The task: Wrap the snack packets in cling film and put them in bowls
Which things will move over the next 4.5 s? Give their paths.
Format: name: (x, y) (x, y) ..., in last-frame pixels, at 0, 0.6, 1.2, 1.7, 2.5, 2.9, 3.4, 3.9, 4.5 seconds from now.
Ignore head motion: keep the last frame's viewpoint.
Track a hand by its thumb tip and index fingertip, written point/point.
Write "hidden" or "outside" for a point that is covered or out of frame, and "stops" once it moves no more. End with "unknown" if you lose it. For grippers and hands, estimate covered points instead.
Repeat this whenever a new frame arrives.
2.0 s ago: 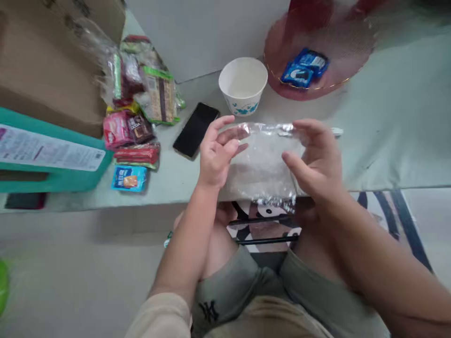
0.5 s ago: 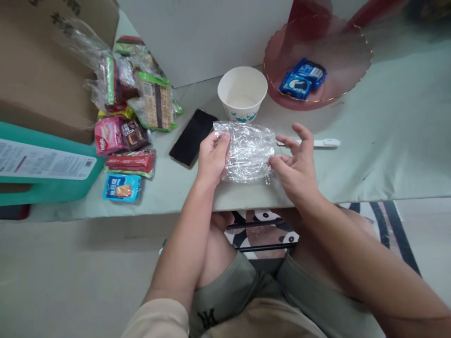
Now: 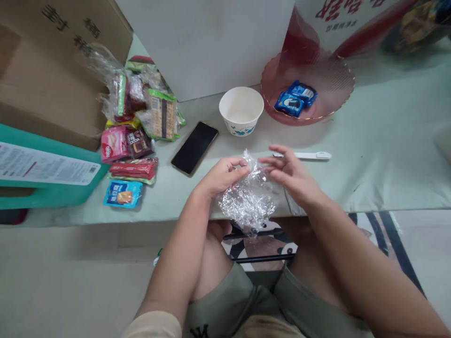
clear cling film sheet: (247, 195) (256, 164) (263, 162) (264, 160) (271, 163) (252, 193) (250, 151) (248, 168) (241, 155)
left hand: (256, 169)/(248, 173) (242, 153)/(235, 141) (251, 159)/(251, 156) (246, 164)/(247, 155) (260, 151)/(266, 157) (230, 183)/(240, 183) (235, 153)/(235, 149) (226, 158)/(230, 158) (229, 163)/(223, 139)
right hand: (263, 172)/(265, 153) (268, 157)/(276, 161) (281, 157)/(276, 157) (296, 134)/(283, 152) unknown

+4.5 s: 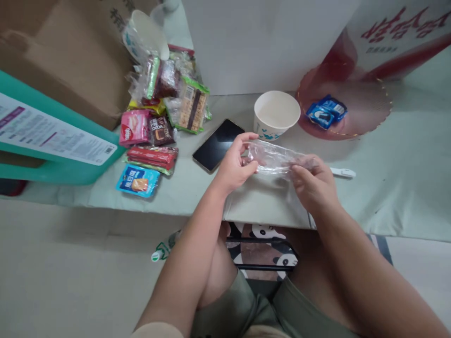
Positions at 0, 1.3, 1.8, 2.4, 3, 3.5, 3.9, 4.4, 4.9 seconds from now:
clear cling film sheet: (275, 159) (277, 171) (276, 103) hidden hidden hidden hidden hidden hidden
green-edged cracker packet: (192, 105) (192, 105) (192, 105) (192, 105) (198, 107) (244, 149) (267, 162) (266, 163) (272, 164)
clear cling film sheet: (187, 106) (187, 106) (187, 106) (187, 106) (188, 108) (249, 152) (274, 166) (271, 166) (275, 170)
white utility knife: (340, 173) (340, 173) (340, 173) (340, 173) (327, 168) (318, 164) (314, 180) (293, 166) (297, 165)
left hand: (262, 164)/(259, 140) (274, 165)/(272, 161) (251, 149)/(252, 148) (245, 145)/(246, 145) (196, 129)/(208, 131) (248, 139)/(253, 135) (274, 177)/(276, 149) (271, 156)/(272, 150) (278, 170)/(273, 158)
right hand: (289, 166)/(298, 166) (282, 169)/(283, 164) (291, 101)/(282, 91) (239, 95)/(258, 96) (208, 122)/(205, 108) (319, 169)/(319, 161) (314, 182)/(302, 182) (274, 177)/(286, 163) (275, 178)/(286, 165)

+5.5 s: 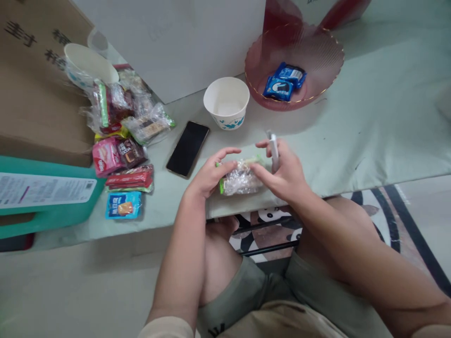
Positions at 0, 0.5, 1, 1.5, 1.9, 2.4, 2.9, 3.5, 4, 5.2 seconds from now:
green-edged cracker packet: (240, 177) (244, 157) (234, 152) (225, 144) (213, 140) (239, 158) (248, 159) (255, 156) (255, 157) (249, 160)
clear cling film sheet: (241, 179) (244, 159) (234, 152) (225, 146) (213, 141) (238, 157) (240, 159) (251, 160) (259, 168) (251, 180)
white utility knife: (273, 152) (266, 146) (256, 147) (244, 154) (268, 146) (295, 142) stops
left hand: (243, 161)/(241, 154) (251, 161)/(234, 136) (230, 151)/(219, 133) (225, 150)/(204, 132) (204, 142)/(189, 135) (235, 160)/(225, 147) (200, 155)/(198, 154) (218, 160)/(221, 164) (229, 177)/(227, 180) (216, 175)/(220, 154)
right hand: (250, 167)/(257, 155) (253, 158)/(259, 158) (256, 153)/(247, 154) (244, 161)/(252, 161) (266, 152)/(267, 148) (257, 163)/(246, 140) (304, 145)/(297, 146) (285, 154)/(280, 152) (290, 187)/(293, 192) (262, 171)/(253, 164)

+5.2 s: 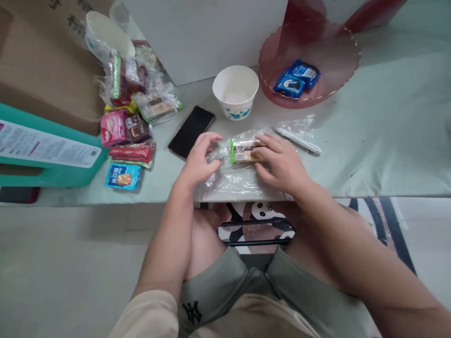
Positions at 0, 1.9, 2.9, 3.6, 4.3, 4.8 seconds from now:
green-edged cracker packet: (248, 151) (358, 33) (298, 95) stops
clear cling film sheet: (247, 171) (251, 166) (251, 167) (254, 172) (265, 172) (270, 186)
left hand: (214, 161)/(221, 141) (225, 141)/(218, 148) (217, 140)/(212, 146) (225, 170)/(212, 139) (219, 182)/(220, 184) (221, 175)/(220, 179)
right hand: (258, 163)/(251, 155) (322, 55)/(319, 59) (291, 200)/(275, 182) (304, 180)/(300, 181) (322, 164)/(317, 175) (343, 168)/(320, 172)

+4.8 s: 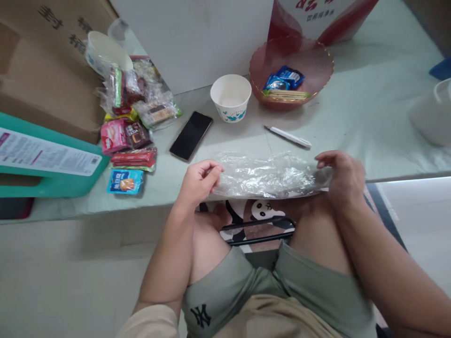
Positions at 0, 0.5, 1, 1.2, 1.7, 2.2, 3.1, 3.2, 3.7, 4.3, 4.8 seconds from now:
clear cling film sheet: (269, 177) (254, 179) (262, 175) (264, 175) (253, 176) (257, 176) (258, 175) (263, 176) (271, 159) (274, 184) (265, 188)
left hand: (224, 169)/(223, 174) (226, 180)/(227, 185) (221, 182)/(220, 188) (222, 178)/(220, 184) (231, 181)/(229, 185) (227, 174)/(225, 178) (219, 163)/(215, 168) (220, 158)/(217, 163) (225, 167)/(227, 171) (235, 218)/(240, 211) (229, 187)/(227, 198)
right hand: (331, 155)/(312, 161) (277, 166)/(279, 165) (285, 157)/(278, 149) (298, 149)/(298, 132) (271, 184)/(266, 169) (273, 195)/(266, 190) (320, 165)/(319, 168) (324, 163)/(322, 167) (336, 137)/(334, 144) (328, 158)/(322, 166) (304, 154)/(304, 161)

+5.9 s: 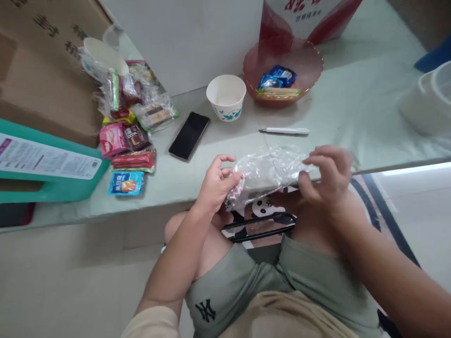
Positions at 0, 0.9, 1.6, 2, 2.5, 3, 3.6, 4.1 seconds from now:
clear cling film sheet: (268, 175) (268, 188) (280, 188) (283, 174) (260, 173) (246, 175) (248, 137) (245, 144)
left hand: (245, 173)/(232, 162) (251, 188)/(245, 184) (264, 193)/(268, 192) (263, 178)/(259, 192) (249, 172)/(239, 170) (243, 168)/(245, 141) (242, 133)/(238, 135) (224, 140)/(225, 141)
right hand: (295, 170)/(295, 164) (267, 207)/(269, 205) (290, 197)/(292, 199) (296, 171)/(294, 193) (286, 187)/(302, 186) (248, 169)/(247, 148) (252, 133)/(255, 133) (264, 132)/(262, 139)

